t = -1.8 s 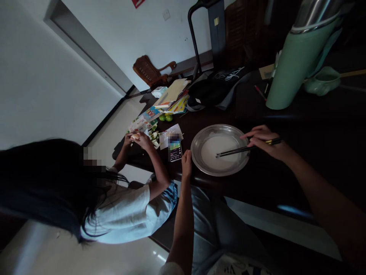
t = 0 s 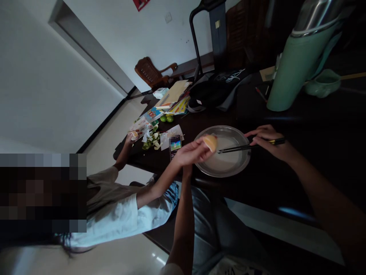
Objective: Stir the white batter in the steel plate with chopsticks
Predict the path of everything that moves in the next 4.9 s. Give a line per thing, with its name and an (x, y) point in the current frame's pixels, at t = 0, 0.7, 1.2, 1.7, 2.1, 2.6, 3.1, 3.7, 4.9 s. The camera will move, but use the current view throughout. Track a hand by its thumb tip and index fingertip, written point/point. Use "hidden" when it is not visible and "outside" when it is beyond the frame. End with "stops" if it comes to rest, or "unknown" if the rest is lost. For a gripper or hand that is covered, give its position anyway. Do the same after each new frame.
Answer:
pair of black chopsticks with gold bands: (251, 147) (256, 144) (248, 147) (243, 150) (243, 148) (252, 144) (252, 148) (240, 150) (239, 145)
left hand: (203, 144)/(202, 148) (220, 221)/(207, 220) (194, 195)/(187, 183) unknown

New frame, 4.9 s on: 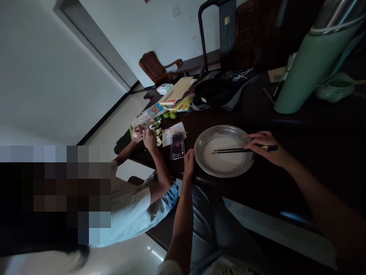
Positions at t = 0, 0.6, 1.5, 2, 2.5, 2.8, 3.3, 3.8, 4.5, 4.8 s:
pair of black chopsticks with gold bands: (245, 150) (257, 150) (254, 153) (247, 155) (241, 154) (256, 152) (244, 155) (242, 150) (250, 156) (258, 151)

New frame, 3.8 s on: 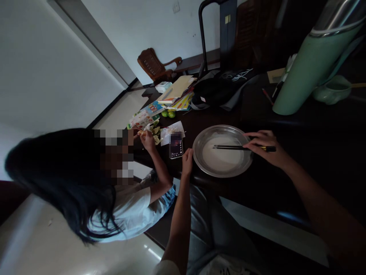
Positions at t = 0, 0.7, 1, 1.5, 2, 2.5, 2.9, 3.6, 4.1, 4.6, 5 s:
pair of black chopsticks with gold bands: (245, 147) (253, 153) (261, 148) (258, 150) (248, 151) (246, 147) (246, 147) (253, 151) (248, 148) (263, 147) (264, 146)
right hand: (251, 143)/(246, 149) (255, 142)/(250, 152) (260, 138)/(254, 148) (258, 139)/(252, 150) (252, 141)/(248, 150) (252, 142)/(248, 148) (251, 141)/(249, 147) (256, 141)/(252, 150) (253, 142)/(249, 148) (262, 137)/(257, 148) (263, 137)/(258, 146)

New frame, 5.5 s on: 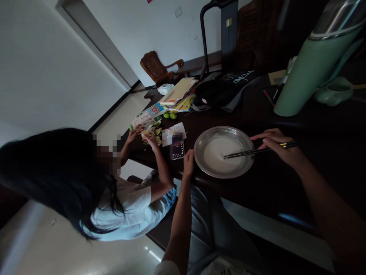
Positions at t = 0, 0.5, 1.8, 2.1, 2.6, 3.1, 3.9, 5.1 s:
pair of black chopsticks with gold bands: (260, 150) (248, 151) (251, 147) (247, 151) (254, 146) (266, 147) (263, 146) (260, 146)
right hand: (259, 140)/(256, 150) (253, 144)/(249, 150) (255, 141)/(251, 148) (253, 144)/(250, 149) (256, 141)/(253, 148) (265, 137)/(259, 148) (263, 138)/(257, 147) (261, 137)/(256, 147)

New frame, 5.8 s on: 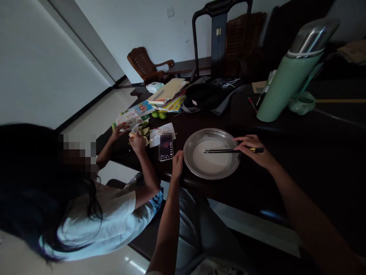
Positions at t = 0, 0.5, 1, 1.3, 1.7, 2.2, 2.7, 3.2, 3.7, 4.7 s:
pair of black chopsticks with gold bands: (234, 151) (244, 150) (245, 153) (248, 151) (247, 150) (243, 152) (234, 152) (240, 149) (251, 147) (249, 154)
right hand: (240, 145)/(236, 151) (246, 141)/(241, 150) (245, 142)/(241, 152) (248, 140)/(243, 150) (247, 142)/(242, 150) (244, 143)/(240, 151) (240, 146)/(237, 151) (244, 142)/(241, 149) (251, 139)/(247, 149) (252, 142)/(246, 153)

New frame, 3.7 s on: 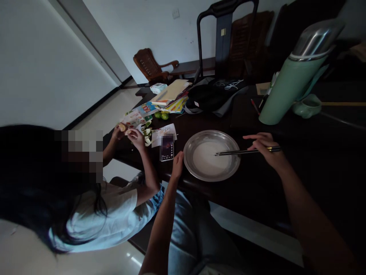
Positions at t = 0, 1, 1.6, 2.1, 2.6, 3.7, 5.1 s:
pair of black chopsticks with gold bands: (249, 151) (246, 158) (234, 153) (237, 148) (242, 148) (231, 149) (241, 150)
left hand: (185, 149)/(183, 160) (187, 148)/(188, 157) (188, 145)/(190, 155) (184, 146)/(184, 156) stops
right hand: (249, 143)/(244, 153) (249, 146)/(243, 156) (240, 146)/(236, 152) (242, 142)/(237, 149) (244, 140)/(237, 149) (237, 144)/(234, 151) (243, 141)/(238, 151)

